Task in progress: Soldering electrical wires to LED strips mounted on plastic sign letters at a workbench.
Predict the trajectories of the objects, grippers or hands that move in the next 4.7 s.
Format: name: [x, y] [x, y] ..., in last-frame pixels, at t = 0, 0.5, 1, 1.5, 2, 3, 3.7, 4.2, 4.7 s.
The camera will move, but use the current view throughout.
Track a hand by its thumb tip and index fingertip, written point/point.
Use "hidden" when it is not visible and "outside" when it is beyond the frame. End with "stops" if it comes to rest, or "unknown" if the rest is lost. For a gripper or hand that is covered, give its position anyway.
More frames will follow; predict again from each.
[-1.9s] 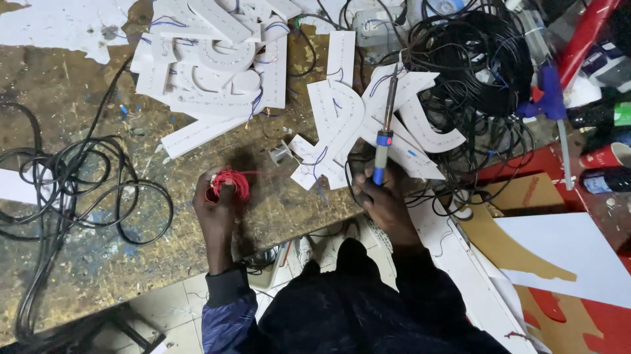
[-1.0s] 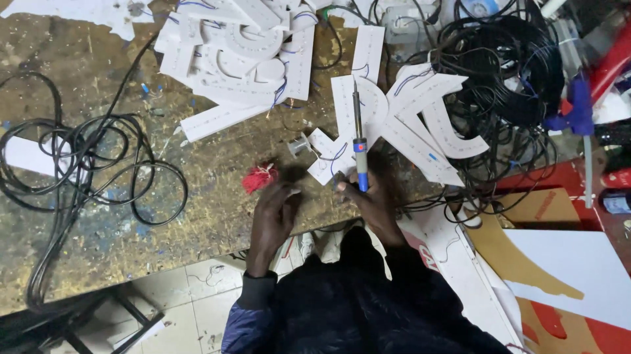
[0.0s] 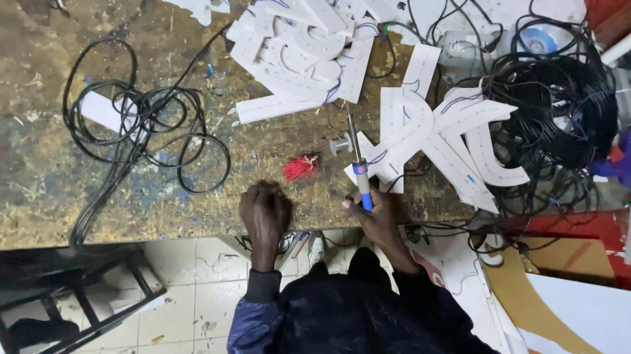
blue and grey soldering iron: [359, 163] [357, 166] [358, 165] [358, 160] [350, 155] [344, 159] [379, 133] [408, 72] [427, 86]
coil of red wire: [300, 167] [300, 167] [307, 181] [306, 179] [307, 180] [315, 199] [324, 197] [318, 207] hidden
left hand: [282, 192]/[280, 190] [326, 212]/[330, 210] [336, 210]/[338, 207] [339, 205]/[341, 202] [343, 206]/[344, 197] [374, 219]/[370, 211] [389, 191]/[381, 185] [371, 186]/[371, 183] [406, 142]/[406, 140]
right hand: [341, 203]/[353, 206] [341, 206]/[353, 206] [344, 206]/[354, 204] [345, 203]/[354, 201] [343, 201]/[351, 196] [367, 197]/[368, 190] [386, 174]/[388, 174] [399, 119]/[400, 114] [410, 128]/[411, 125]

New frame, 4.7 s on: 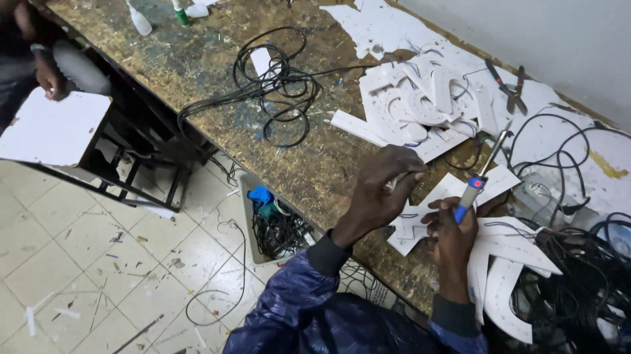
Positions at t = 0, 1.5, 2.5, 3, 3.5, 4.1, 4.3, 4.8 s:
blue and grey soldering iron: [479, 179] [407, 189] [406, 201] [420, 204] [422, 197] [434, 201] [433, 204] [433, 214]
coil of red wire: hidden [371, 190] [376, 189] [378, 190] [380, 190] [382, 190] [383, 191] [388, 192]
left hand: [426, 172]/[428, 170] [369, 227]/[375, 214] [378, 230]/[385, 228] [392, 239]/[395, 232] [396, 227]/[397, 223] [399, 232]/[396, 231] [401, 235]/[398, 236] [408, 245]/[405, 245]
right hand: [444, 201]/[447, 201] [381, 226]/[388, 222] [388, 238]/[394, 234] [398, 241]/[403, 237] [400, 231]/[403, 229] [404, 236]/[411, 230] [404, 239]/[407, 238] [419, 245]/[415, 245]

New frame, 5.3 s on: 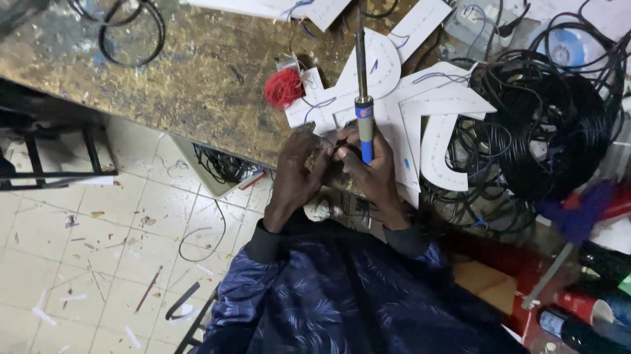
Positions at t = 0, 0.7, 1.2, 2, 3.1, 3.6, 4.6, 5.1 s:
blue and grey soldering iron: [364, 102] [363, 78] [389, 62] [364, 82] [349, 76] [335, 72] [326, 78] [311, 85]
coil of red wire: [284, 88] [276, 80] [188, 24] [216, 57] stops
white t-shaped sign letter with LED strip: [331, 104] [331, 104] [331, 104] [331, 104] [317, 92] [313, 98] [311, 102] [316, 87]
left hand: [328, 148]/[324, 152] [264, 104]/[265, 105] [211, 41]/[208, 45] [297, 95]/[303, 89] [291, 83]/[299, 85] [286, 87]/[294, 87] [285, 95]/[290, 98] [286, 110]/[290, 113]
right hand: [341, 149]/[348, 142] [326, 113]/[329, 114] [335, 92]/[345, 95] [329, 113]/[332, 116] [314, 111]/[320, 106] [314, 108]/[321, 107] [314, 112]/[328, 104] [299, 120]/[323, 92]

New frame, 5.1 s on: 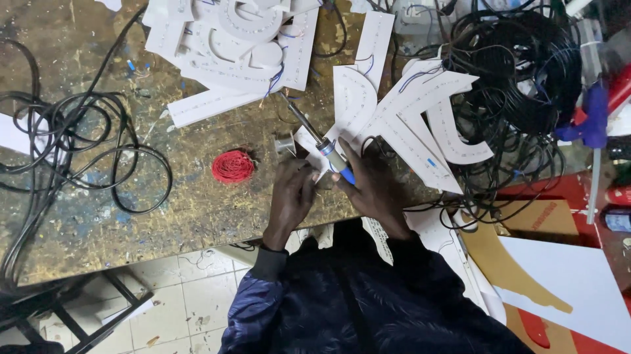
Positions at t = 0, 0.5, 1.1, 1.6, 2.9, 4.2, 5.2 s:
blue and grey soldering iron: [323, 145] [323, 145] [354, 125] [330, 130] [340, 127] [361, 113] [354, 96]
left hand: [314, 177]/[318, 176] [307, 181]/[308, 180] [323, 177]/[324, 177] [323, 193]/[325, 188] [324, 167]/[328, 167] [325, 170]/[324, 169] [323, 158]/[325, 154]
right hand: [331, 179]/[335, 143] [333, 178]/[337, 144] [349, 164]/[345, 156] [325, 174]/[323, 160] [333, 176]/[329, 155] [376, 141]/[381, 120] [378, 68]/[373, 77]

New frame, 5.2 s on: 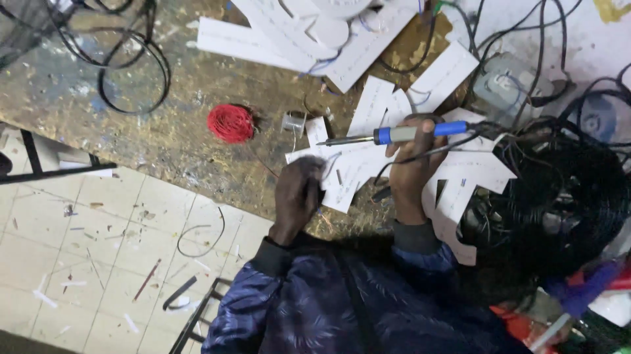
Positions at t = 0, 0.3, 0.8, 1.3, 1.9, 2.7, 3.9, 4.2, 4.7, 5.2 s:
blue and grey soldering iron: [385, 136] [388, 127] [386, 112] [384, 121] [380, 122] [383, 117] [409, 101] [408, 86] [365, 98] [379, 98]
small spool of solder: [294, 122] [294, 122] [294, 122] [294, 122] [294, 122] [294, 122] [297, 125] [280, 128] hidden hidden
left hand: [317, 175]/[321, 173] [326, 184]/[329, 182] [320, 179]/[324, 173] [317, 176]/[318, 172] [312, 165]/[310, 165] [267, 149]/[270, 147] [294, 148]/[298, 138] [281, 124]/[285, 119] [295, 137]/[297, 127] [287, 135]/[287, 110]
right hand: [426, 126]/[415, 130] [402, 156]/[419, 143] [429, 104]/[418, 106] [419, 88]/[406, 99] [416, 90]/[401, 105] [426, 87]/[405, 99] [448, 86]/[430, 92] [448, 100]/[432, 91] [324, 142]/[319, 143] [340, 136]/[337, 139]

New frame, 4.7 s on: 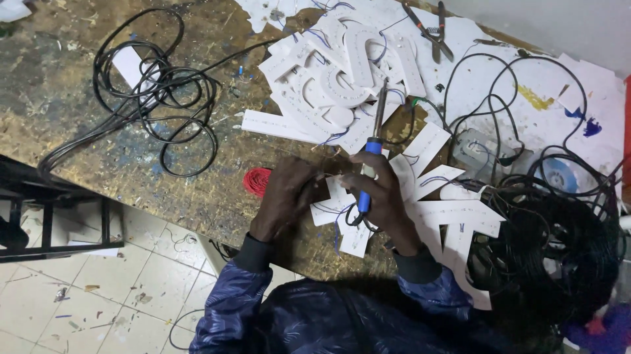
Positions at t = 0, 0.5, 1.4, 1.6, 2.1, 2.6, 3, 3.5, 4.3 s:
blue and grey soldering iron: [374, 147] [382, 149] [436, 135] [425, 141] [402, 170] [391, 171] [395, 166] [385, 171] [378, 176]
white t-shaped sign letter with LED strip: [345, 202] [345, 202] [371, 199] [371, 196] [362, 197] [360, 200] [361, 198] [358, 204] [355, 204]
left hand: [319, 182]/[320, 174] [313, 180]/[314, 160] [347, 200]/[347, 200] [342, 205]/[342, 207] [333, 209]/[327, 211] [330, 211]/[330, 206] [339, 219]/[342, 218] [335, 217]/[336, 216] [327, 215]/[326, 214]
right hand: [344, 181]/[340, 181] [355, 180]/[353, 182] [421, 157]/[443, 145] [424, 161]/[439, 158] [428, 149]/[422, 161] [415, 147]/[408, 158] [424, 145]/[413, 152] [407, 142]/[401, 154] [399, 149]/[395, 160]

